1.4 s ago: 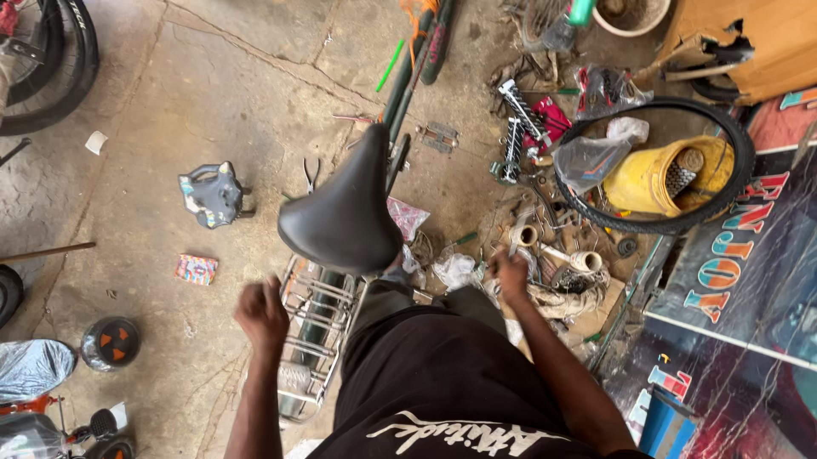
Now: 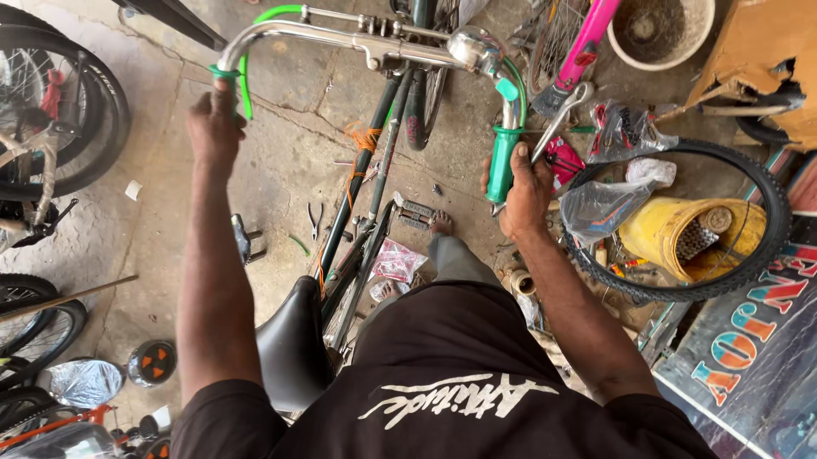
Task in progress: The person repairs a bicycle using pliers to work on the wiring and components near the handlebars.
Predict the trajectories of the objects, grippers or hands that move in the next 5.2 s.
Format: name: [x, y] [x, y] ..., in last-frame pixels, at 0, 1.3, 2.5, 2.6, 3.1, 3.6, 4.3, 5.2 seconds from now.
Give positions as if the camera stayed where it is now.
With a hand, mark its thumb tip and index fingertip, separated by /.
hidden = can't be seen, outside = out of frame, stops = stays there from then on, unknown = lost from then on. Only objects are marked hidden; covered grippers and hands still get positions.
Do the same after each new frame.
dark bicycle with green grips: [366, 147] [345, 214] stops
red-handled adjustable pliers: [361, 166] [361, 166] [361, 166] [361, 166] [361, 166] [361, 166] [361, 166] [413, 227]
silver spanner: [548, 136] [544, 164] hidden hidden [480, 294] [462, 316] [433, 279] [433, 279]
left hand: [221, 80]/[236, 106] [220, 278]/[218, 255] outside/[286, 444] outside/[297, 437] [332, 439]/[332, 409] [404, 307]/[400, 300] [369, 219]/[358, 212] [403, 253]/[396, 246]
right hand: [522, 146]/[503, 145] [503, 176]/[499, 169] [501, 332]/[502, 325] [500, 335]/[498, 328] [490, 320]/[486, 305] [460, 321]/[458, 320] [412, 338]/[414, 327] [441, 326]/[443, 323]

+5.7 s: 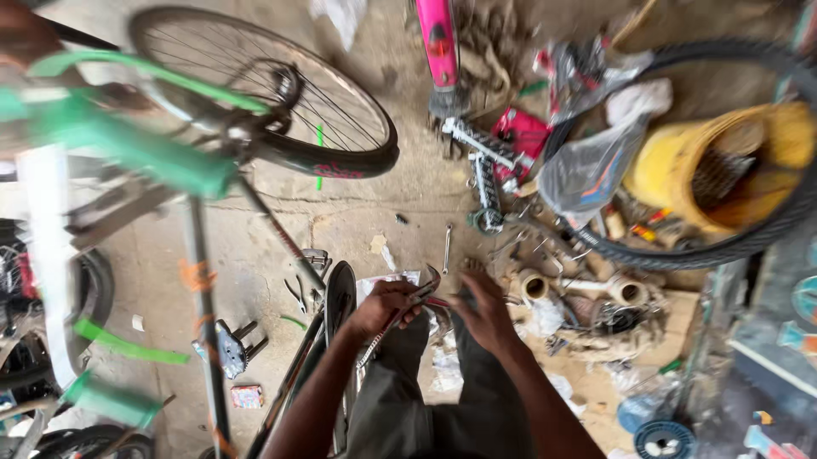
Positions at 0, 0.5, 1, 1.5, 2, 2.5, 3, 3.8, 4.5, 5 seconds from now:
dark bicycle with green grips: [199, 280] [199, 280] [199, 280] [199, 280] [322, 206] [315, 227] [280, 225] [280, 225] [253, 189] [250, 180]
red-handled adjustable pliers: [408, 303] [379, 297] [324, 317] [319, 222] [300, 164] [349, 149] [311, 201] [379, 234] [276, 118] [265, 107]
left hand: [410, 294]/[419, 296] [383, 260]/[394, 267] [345, 272]/[356, 279] [250, 266]/[211, 265] [233, 285]/[220, 295] [231, 297]/[217, 307] [328, 237]/[314, 236] [384, 202]/[395, 196] [173, 267]/[201, 261] [188, 270]/[226, 266]
right hand: [454, 301]/[459, 282] [417, 278]/[410, 268] [373, 301]/[376, 299] [368, 244]/[367, 223] [354, 191]/[348, 198] [398, 164]/[389, 168] [397, 228]/[370, 219] [436, 247]/[427, 246] [348, 154]/[323, 139] [330, 163]/[329, 163]

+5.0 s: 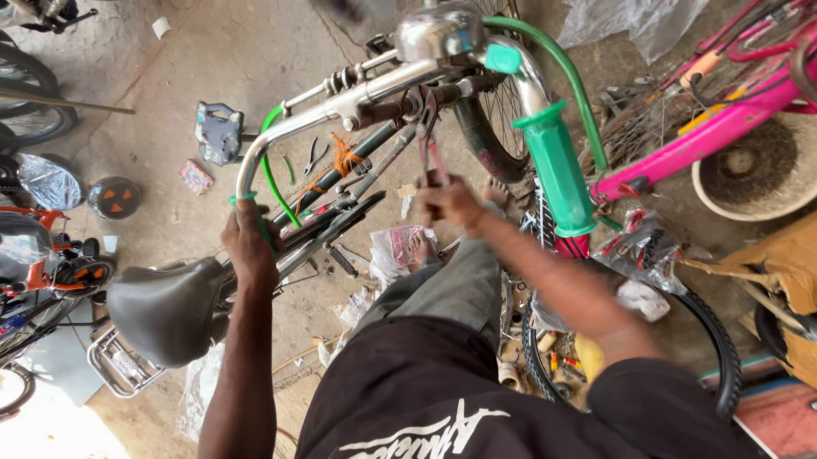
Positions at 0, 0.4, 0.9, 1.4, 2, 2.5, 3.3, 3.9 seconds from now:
dark bicycle with green grips: [346, 159] [339, 162] [333, 163] [339, 178] [340, 173] [347, 170] [350, 175] [332, 183]
red-handled adjustable pliers: [430, 147] [420, 145] [404, 150] [440, 160] [412, 173] [442, 165] [460, 172] [400, 191]
left hand: [238, 201]/[266, 209] [236, 208]/[259, 215] [233, 211]/[256, 215] [235, 215]/[256, 217] [238, 214]/[258, 215] [242, 213]/[264, 215] [246, 211]/[266, 212] [230, 234]/[241, 229]
right hand: [416, 190]/[412, 186] [418, 194]/[413, 176] [387, 193]/[386, 178] [453, 195]/[444, 192] [405, 213]/[398, 187] [442, 207]/[436, 195] [467, 199]/[453, 189] [393, 210]/[392, 193]

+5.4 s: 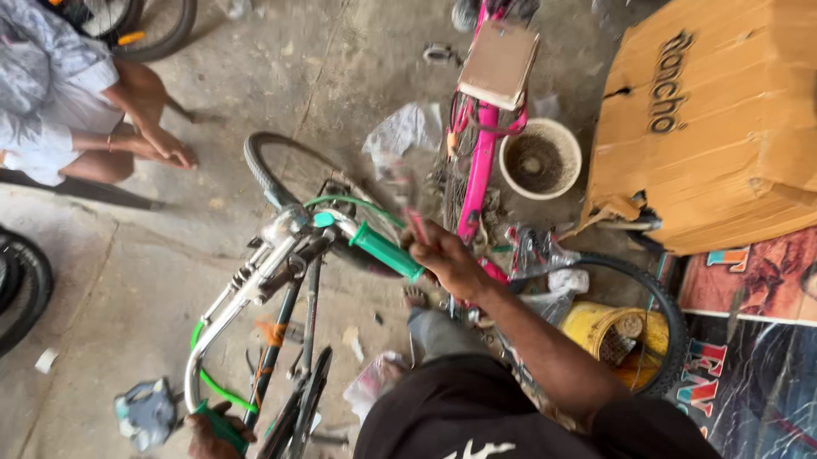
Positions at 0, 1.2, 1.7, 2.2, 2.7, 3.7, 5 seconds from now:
dark bicycle with green grips: [272, 335] [268, 321] [239, 320] [239, 324] [246, 335] [262, 333] [260, 337]
red-handled adjustable pliers: [411, 210] [445, 289] [356, 333] [366, 322] [355, 312] [312, 297] [334, 274]
left hand: [188, 414]/[220, 399] [193, 387]/[171, 387] [264, 300]/[252, 303] [259, 312]/[253, 299] [285, 305]/[285, 300] [291, 281]/[287, 273] [293, 281]/[287, 277]
right hand: [416, 251]/[408, 242] [431, 299]/[431, 300] [369, 363]/[362, 352] [383, 352]/[371, 342] [372, 343]/[362, 335] [309, 327]/[307, 327] [350, 291]/[355, 295]

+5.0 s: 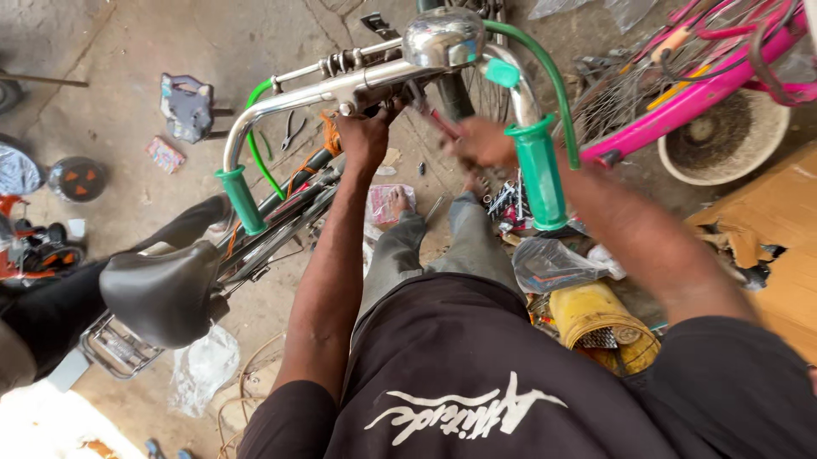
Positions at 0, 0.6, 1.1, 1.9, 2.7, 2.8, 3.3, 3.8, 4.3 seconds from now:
dark bicycle with green grips: [328, 150] [328, 150] [328, 149] [335, 146] [344, 142] [339, 141] [342, 141] [318, 136] [325, 137]
red-handled adjustable pliers: [438, 121] [420, 149] [452, 121] [409, 143] [416, 126] [415, 115] [451, 123] [461, 198] [465, 184]
left hand: [392, 105]/[385, 94] [387, 108]/[388, 93] [396, 109]/[393, 95] [397, 111]/[396, 99] [405, 104]/[398, 102] [401, 103]/[397, 99] [414, 107]/[408, 92] [397, 78]/[387, 87] [408, 138]/[399, 122]
right hand: [446, 153]/[445, 158] [409, 176]/[401, 162] [449, 146]/[461, 166] [382, 164]/[378, 163] [385, 161]/[377, 152] [383, 149]/[375, 149] [462, 157]/[463, 164] [454, 213]/[443, 205] [456, 207]/[444, 186]

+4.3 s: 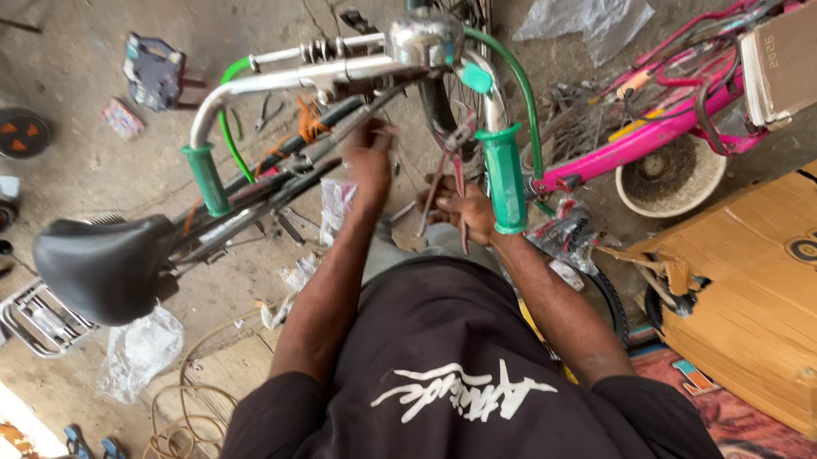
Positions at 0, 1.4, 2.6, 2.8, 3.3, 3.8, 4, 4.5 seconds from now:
dark bicycle with green grips: [310, 130] [304, 142] [305, 139] [302, 140] [287, 138] [296, 148] [305, 140] [335, 135]
red-handled adjustable pliers: [448, 179] [449, 185] [432, 140] [438, 126] [424, 130] [424, 189] [410, 192] [405, 147]
left hand: [393, 134]/[384, 119] [388, 93]/[376, 88] [337, 93]/[356, 86] [330, 90]/[350, 87] [323, 85]/[339, 84] [284, 65]/[297, 58] [301, 31]/[316, 28] [366, 21]/[377, 18]
right hand: [440, 200]/[427, 182] [442, 207]/[434, 198] [427, 119]/[413, 125] [432, 119]/[421, 129] [428, 129]/[411, 132] [418, 159]/[421, 159] [404, 157]/[412, 160] [392, 147]/[401, 152]

